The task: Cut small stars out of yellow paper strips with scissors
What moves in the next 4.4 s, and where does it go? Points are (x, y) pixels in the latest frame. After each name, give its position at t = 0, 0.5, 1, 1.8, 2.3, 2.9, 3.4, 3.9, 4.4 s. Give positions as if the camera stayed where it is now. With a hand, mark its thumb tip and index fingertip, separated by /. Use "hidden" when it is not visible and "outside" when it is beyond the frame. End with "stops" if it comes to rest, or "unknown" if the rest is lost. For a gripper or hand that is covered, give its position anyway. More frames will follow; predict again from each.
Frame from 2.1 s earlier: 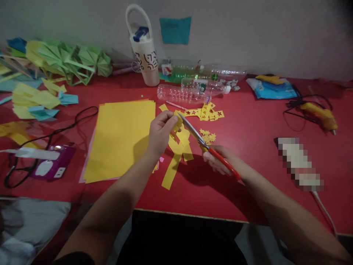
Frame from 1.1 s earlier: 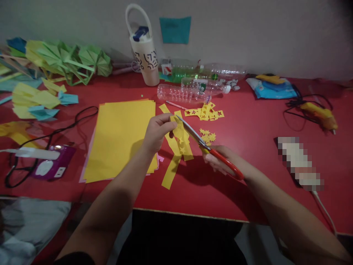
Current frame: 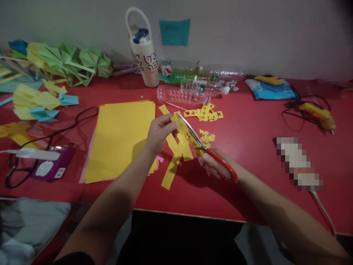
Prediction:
yellow paper strip with star cutouts: (184, 129) (187, 129) (187, 129) (181, 125) (172, 121) (169, 119) stops
left hand: (181, 123)/(178, 129) (181, 123)/(180, 131) (182, 123)/(180, 131) (179, 121)/(174, 129) (173, 115)/(170, 117) (176, 119)/(171, 120) (177, 120)/(172, 121) stops

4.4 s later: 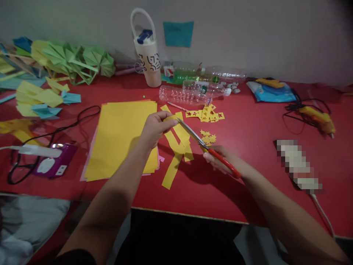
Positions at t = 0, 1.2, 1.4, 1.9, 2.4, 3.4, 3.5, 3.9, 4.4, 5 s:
red and yellow handled scissors: (207, 148) (207, 148) (207, 147) (205, 149) (205, 149) (208, 146) (208, 146) (207, 146) (219, 139) (208, 146)
yellow paper strip with star cutouts: (171, 120) (171, 120) (174, 121) (177, 125) (177, 125) (174, 121) (174, 121) (173, 117) (190, 96) (175, 112)
left hand: (179, 123)/(173, 123) (179, 122)/(173, 123) (179, 120)/(176, 124) (182, 121)/(178, 125) (182, 121)/(178, 126) (180, 120)/(175, 124) (179, 119)/(174, 123) (176, 117)/(171, 115) (175, 119)/(172, 120) (182, 117)/(180, 123)
right hand: (196, 157)/(210, 162) (197, 157)/(211, 160) (198, 155)/(210, 161) (198, 154)/(204, 163) (198, 152)/(206, 164) (201, 153)/(211, 162) (200, 152)/(210, 161) (197, 153)/(211, 160) (219, 142)/(215, 158) (196, 153)/(208, 159)

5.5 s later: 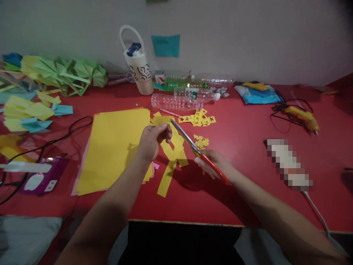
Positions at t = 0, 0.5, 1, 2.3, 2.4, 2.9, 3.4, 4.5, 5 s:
left hand: (169, 125)/(170, 132) (168, 123)/(169, 128) (169, 124)/(169, 131) (170, 128)/(170, 131) (170, 127)/(170, 131) (169, 128)/(169, 131) (168, 133)/(166, 134) (168, 131)/(166, 133) (169, 127)/(168, 135)

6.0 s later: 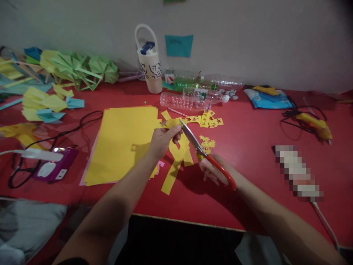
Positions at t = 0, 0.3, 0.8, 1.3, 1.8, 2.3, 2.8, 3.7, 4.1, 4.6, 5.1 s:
yellow paper strip with star cutouts: (170, 123) (170, 123) (171, 117) (172, 118) (170, 118) (170, 121) (171, 124) (180, 111) (182, 110) (182, 113) (182, 116)
left hand: (182, 125)/(179, 134) (183, 126)/(179, 134) (177, 124)/(176, 130) (179, 124)/(177, 128) (172, 125)/(169, 131) (172, 128)/(169, 133) (172, 134)/(168, 137) (181, 129)/(178, 133) (180, 126)/(177, 131) (176, 126)/(172, 132) (176, 127)/(174, 133)
right hand: (196, 159)/(205, 171) (195, 159)/(206, 171) (195, 159)/(207, 169) (196, 159)/(206, 168) (198, 162)/(210, 168) (199, 165)/(209, 171) (196, 168)/(210, 172) (198, 158)/(207, 169) (194, 162)/(206, 168) (196, 163)/(207, 170) (196, 164)/(208, 171)

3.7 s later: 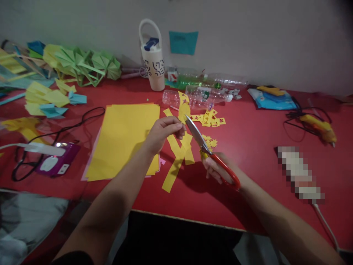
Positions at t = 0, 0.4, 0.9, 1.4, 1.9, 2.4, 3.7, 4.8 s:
yellow paper strip with star cutouts: (184, 109) (185, 108) (185, 111) (185, 114) stops
left hand: (183, 127)/(181, 131) (183, 124)/(179, 129) (179, 124)/(175, 130) (179, 125)/(176, 131) (179, 125)/(176, 132) (178, 127)/(174, 132) (178, 127)/(174, 132) (177, 126)/(174, 127)
right hand: (200, 157)/(209, 168) (196, 160)/(208, 167) (198, 162)/(209, 169) stops

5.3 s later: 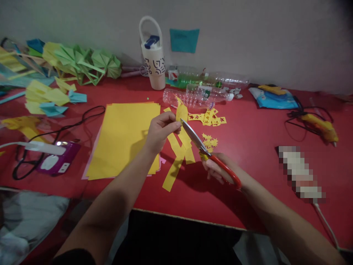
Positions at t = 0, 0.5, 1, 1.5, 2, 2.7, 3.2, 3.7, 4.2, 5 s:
yellow paper strip with star cutouts: (181, 111) (180, 111) (180, 110) (183, 110) (189, 115) (189, 121) (189, 122) (190, 123) (189, 130) (189, 119)
left hand: (181, 124)/(175, 126) (181, 124)/(176, 128) (181, 124)/(177, 128) (179, 123)/(174, 126) (181, 124)/(177, 124) (178, 125)/(175, 125) (177, 124)/(174, 125) (176, 126)/(175, 126) (175, 130)/(171, 130) (179, 126)/(176, 128)
right hand: (202, 160)/(208, 170) (199, 161)/(207, 171) (198, 160)/(208, 171) (198, 161)/(209, 169) (198, 161)/(208, 169) (201, 164)/(209, 171) (198, 163)/(210, 170) (198, 164)/(209, 170) (197, 167)/(208, 170) (200, 164)/(211, 170)

